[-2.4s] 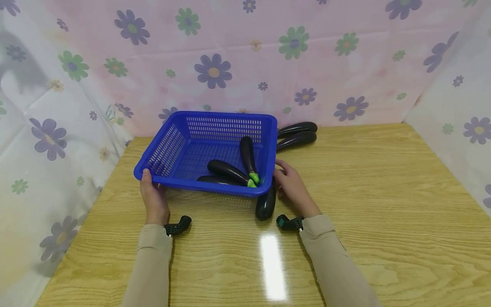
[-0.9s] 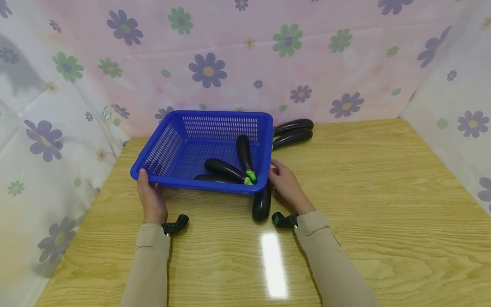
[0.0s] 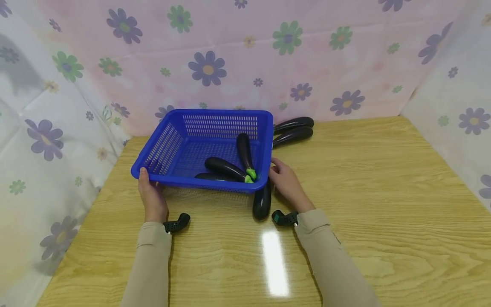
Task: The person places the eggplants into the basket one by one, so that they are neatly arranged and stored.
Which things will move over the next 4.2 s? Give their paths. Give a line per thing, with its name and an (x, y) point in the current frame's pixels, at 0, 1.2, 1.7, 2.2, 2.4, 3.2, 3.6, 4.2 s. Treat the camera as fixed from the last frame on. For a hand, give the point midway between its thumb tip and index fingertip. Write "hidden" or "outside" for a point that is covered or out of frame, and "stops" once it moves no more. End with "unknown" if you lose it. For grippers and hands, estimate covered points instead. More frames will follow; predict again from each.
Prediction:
dark purple eggplant: (263, 197) (264, 198) (266, 193) (269, 189) (275, 181) (279, 162) (261, 155) (246, 154)
right hand: (269, 163) (269, 163) (273, 158) (276, 156) (284, 152) (302, 138) (293, 140) (276, 149)

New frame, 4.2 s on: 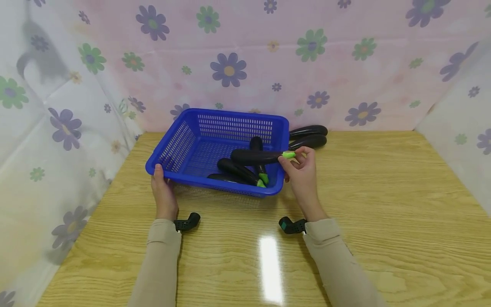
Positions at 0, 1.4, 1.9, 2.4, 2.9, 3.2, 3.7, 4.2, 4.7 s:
dark purple eggplant: (261, 157) (250, 162) stops
right hand: (294, 155) (286, 162) stops

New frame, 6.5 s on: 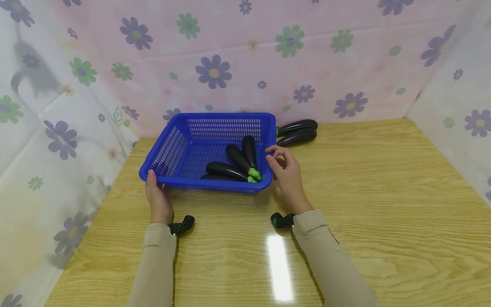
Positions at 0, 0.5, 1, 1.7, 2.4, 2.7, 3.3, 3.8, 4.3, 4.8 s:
right hand: (275, 156) (276, 156) (276, 156) (276, 156) (275, 156) (268, 154) (285, 144) (285, 150) (291, 137) (293, 136)

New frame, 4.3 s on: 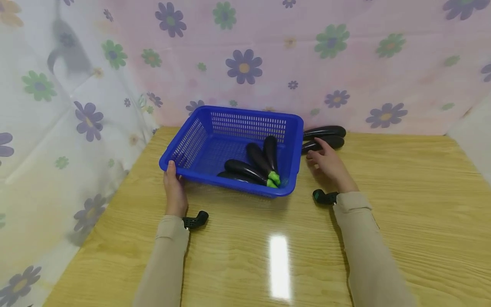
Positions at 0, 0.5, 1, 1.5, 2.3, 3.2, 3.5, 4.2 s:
dark purple eggplant: (321, 144) (323, 144) (327, 149) (341, 147) (353, 126) (319, 111) (306, 115) (278, 125)
right hand: (318, 143) (320, 142) (324, 145) (339, 146) (356, 124) (337, 115) (326, 118) (298, 127)

